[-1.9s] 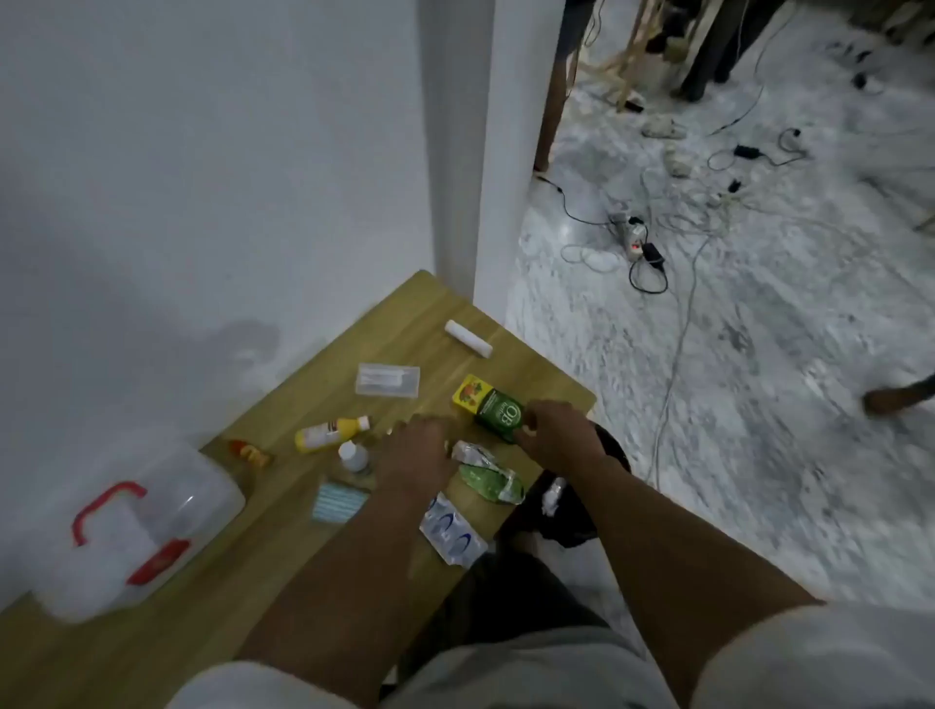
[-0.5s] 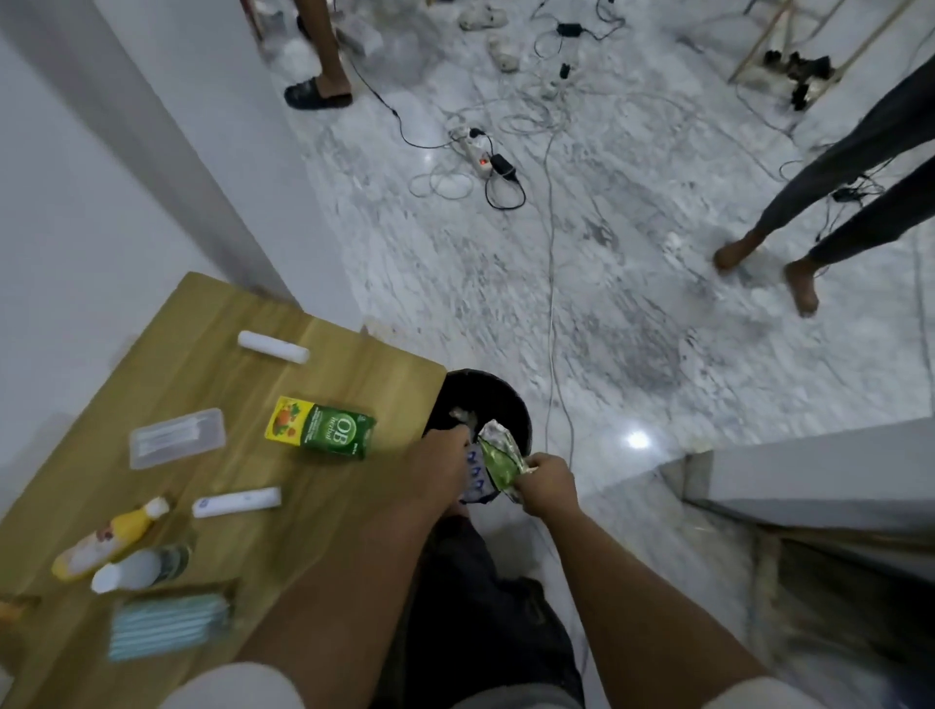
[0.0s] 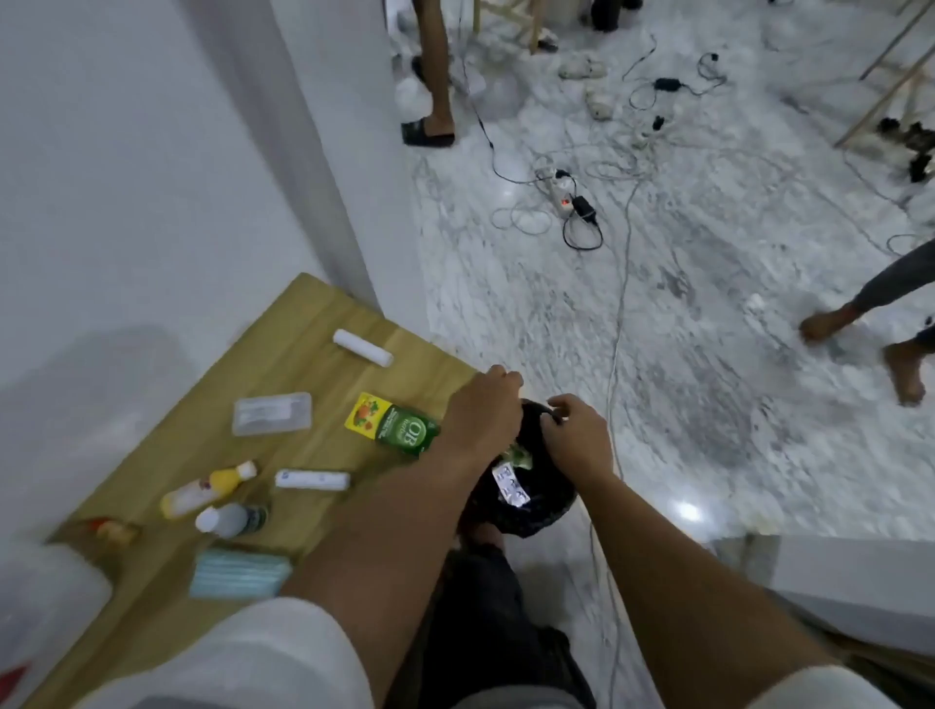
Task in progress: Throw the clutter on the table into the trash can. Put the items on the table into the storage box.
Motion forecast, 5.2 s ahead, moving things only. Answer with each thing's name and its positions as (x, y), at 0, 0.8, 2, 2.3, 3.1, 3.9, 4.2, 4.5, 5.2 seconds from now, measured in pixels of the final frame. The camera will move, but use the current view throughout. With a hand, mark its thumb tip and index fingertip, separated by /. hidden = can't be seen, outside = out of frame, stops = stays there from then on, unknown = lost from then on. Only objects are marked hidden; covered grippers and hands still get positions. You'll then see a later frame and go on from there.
translucent storage box with red-handled lid: (37, 621) (61, 576) (125, 688) (145, 699) outside stops
green and yellow carton: (393, 424) (393, 424) (393, 424) (393, 424) hidden (320, 464) outside outside outside
left hand: (511, 394)/(512, 388) outside outside outside outside outside outside outside outside
right hand: (547, 418)/(549, 404) outside outside outside (222, 490)/(229, 479) (347, 495)/(343, 454) outside/(128, 697) outside (148, 530)/(136, 521)

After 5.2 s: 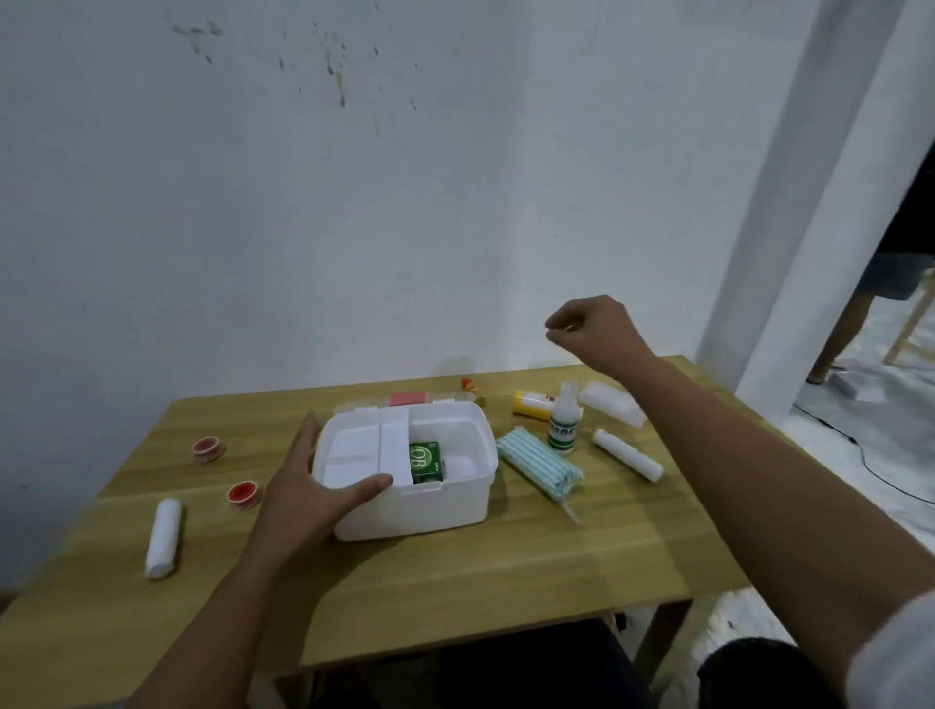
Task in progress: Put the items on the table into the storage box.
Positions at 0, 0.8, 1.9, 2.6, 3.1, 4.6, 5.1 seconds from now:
small clear plastic case: (614, 403) (575, 302) hidden (424, 438) stops
pack of blue face masks: (539, 462) (539, 462) (539, 462) (539, 462) (530, 456) (435, 459) hidden
right hand: (554, 340)/(550, 334) (575, 330)/(601, 306) (414, 462)/(422, 416) (563, 393)/(562, 398) (556, 477)/(559, 461) (456, 463)/(443, 453) (429, 470)/(425, 452)

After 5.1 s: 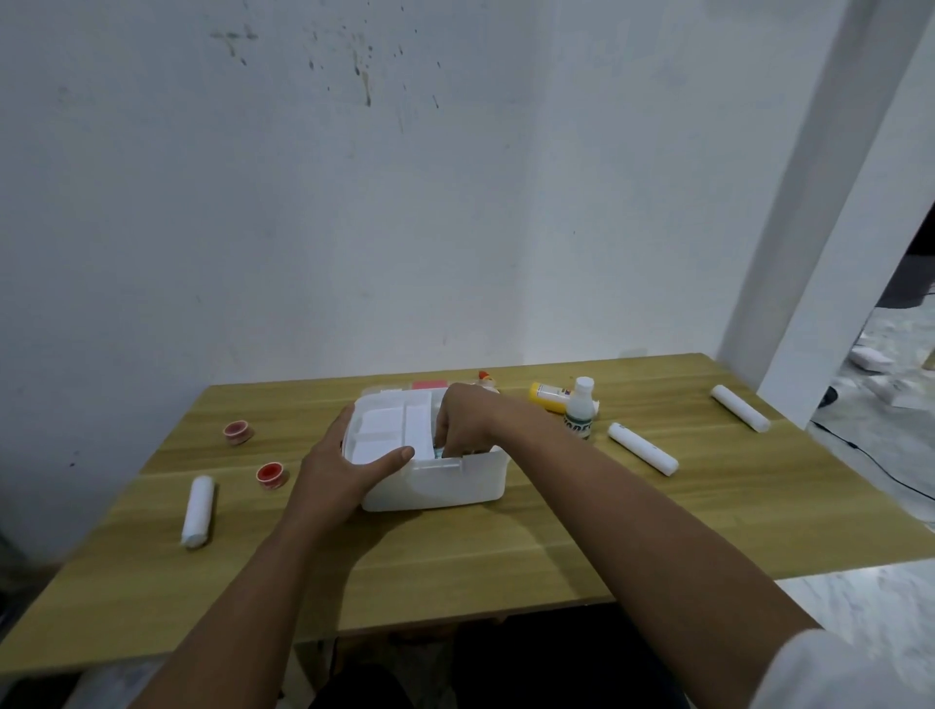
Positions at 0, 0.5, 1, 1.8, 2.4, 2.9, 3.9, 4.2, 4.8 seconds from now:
yellow bottle with white cap: (555, 398) (555, 398) (555, 396) (492, 366) (476, 404) stops
white bottle with green label: (580, 408) (580, 408) (580, 408) (580, 408) (580, 408) (573, 388) (487, 423) stops
small amber bottle with red cap: (486, 380) (486, 380) (486, 380) (486, 380) (486, 380) (486, 380) (486, 380) (486, 380) (520, 387)
left hand: (409, 449)/(362, 397) (412, 450)/(372, 396) (412, 444)/(359, 393) (412, 444)/(362, 393) (413, 445)/(364, 393) (413, 447)/(362, 395) (406, 446)/(376, 379) (407, 457)/(379, 380) (409, 462)/(369, 387)
right hand: (446, 456)/(443, 439) (521, 330)/(514, 327) (593, 415)/(590, 412) (507, 341)/(499, 326) (512, 361)/(508, 342) (562, 368)/(564, 352) (505, 350)/(509, 354) (500, 378)/(505, 380) (517, 393)/(540, 399)

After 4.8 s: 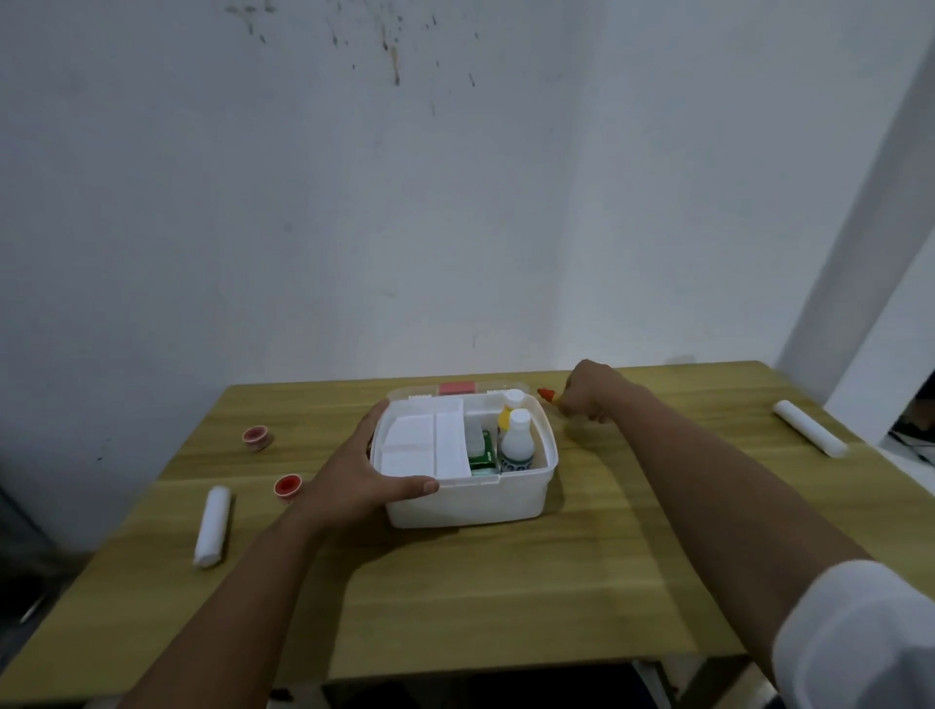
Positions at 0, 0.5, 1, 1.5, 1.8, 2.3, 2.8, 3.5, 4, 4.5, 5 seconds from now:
small amber bottle with red cap: (557, 398) (509, 357) (495, 426) (501, 450) stops
white gauze roll: (690, 471) (690, 471) (690, 471) (690, 471) (690, 471) (690, 471) (690, 471) (622, 383) (534, 421) (542, 446) (542, 446)
left hand: (435, 486)/(394, 397) (439, 489)/(389, 401) (441, 489)/(392, 401) (440, 490)/(391, 402) (441, 490)/(392, 401) (436, 486)/(389, 399) (432, 480)/(396, 400) (439, 478)/(418, 404) stops
right hand: (553, 404)/(578, 411) (515, 378)/(508, 357) (490, 425)/(484, 417) (506, 447)/(497, 438) (504, 449)/(495, 442) (505, 450)/(498, 451) (599, 377)/(588, 377) (615, 384)/(615, 340) (528, 437)/(529, 393) (575, 399)/(575, 399) (810, 465)/(776, 414)

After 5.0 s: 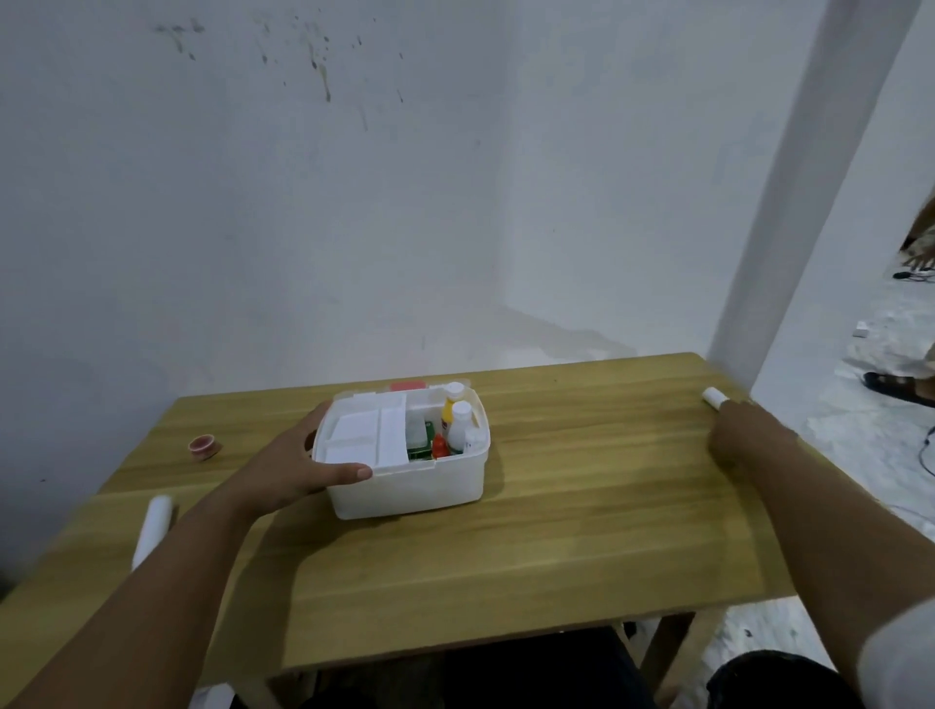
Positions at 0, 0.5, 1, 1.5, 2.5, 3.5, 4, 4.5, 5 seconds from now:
white gauze roll: (723, 405) (600, 368) (452, 404) (446, 439) stops
white gauze roll: (152, 532) (152, 532) (152, 532) (152, 532) (152, 532) (389, 415) (392, 431) stops
red and white tape roll: (224, 494) (224, 494) (224, 494) (224, 494) (224, 494) (224, 494) (217, 482) (211, 471) (207, 456)
left hand: (370, 471)/(358, 399) (375, 465)/(363, 397) (373, 467)/(361, 399) (373, 467)/(361, 400) (182, 471)/(153, 466) (398, 405)/(375, 396) (265, 424)/(256, 426) (222, 470)/(206, 480) (229, 451)/(216, 446)
right hand: (731, 443)/(702, 399) (595, 366)/(597, 335) (450, 408)/(453, 366) (458, 437)/(459, 435) (446, 463)/(455, 385) stops

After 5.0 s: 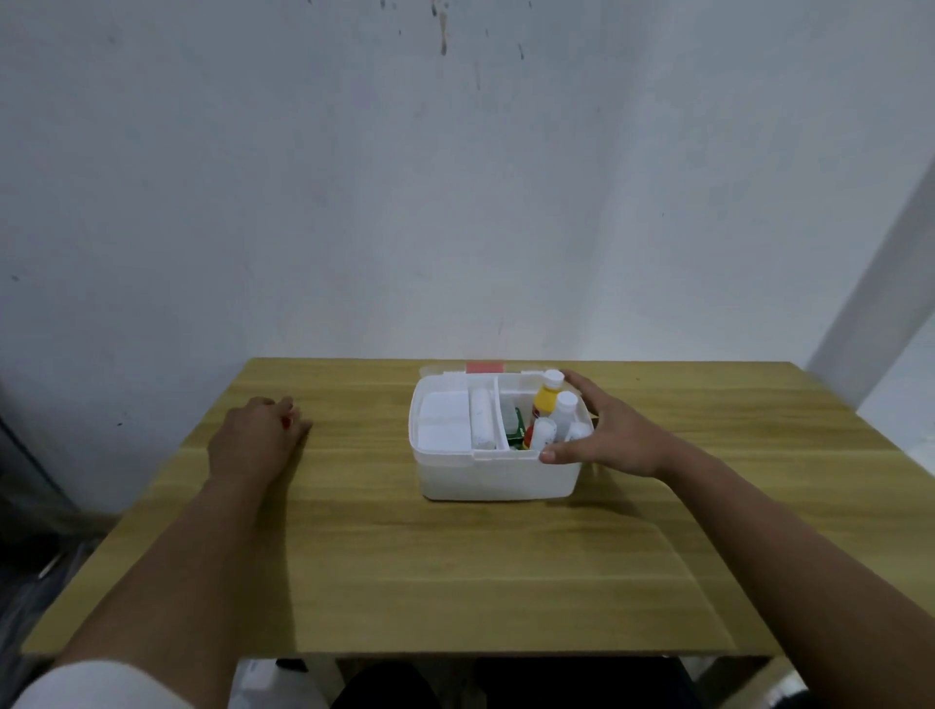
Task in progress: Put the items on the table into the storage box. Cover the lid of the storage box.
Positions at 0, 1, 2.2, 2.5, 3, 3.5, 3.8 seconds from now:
translucent storage box with red-handled lid: (498, 437) (498, 437) (498, 437) (497, 435) (502, 433) (506, 455) (521, 457)
red and white tape roll: (286, 421) hidden (433, 443) stops
left hand: (307, 418)/(293, 411) (462, 433)/(442, 430) (431, 362)/(434, 410) (436, 327)/(434, 381) (415, 290)/(419, 320) (488, 463)/(440, 387) (505, 498)/(449, 390)
right hand: (545, 459)/(550, 371) (543, 460)/(548, 379) (558, 348)/(547, 378) (552, 333)/(549, 380) (591, 289)/(569, 320) (528, 463)/(563, 389) (537, 494)/(583, 398)

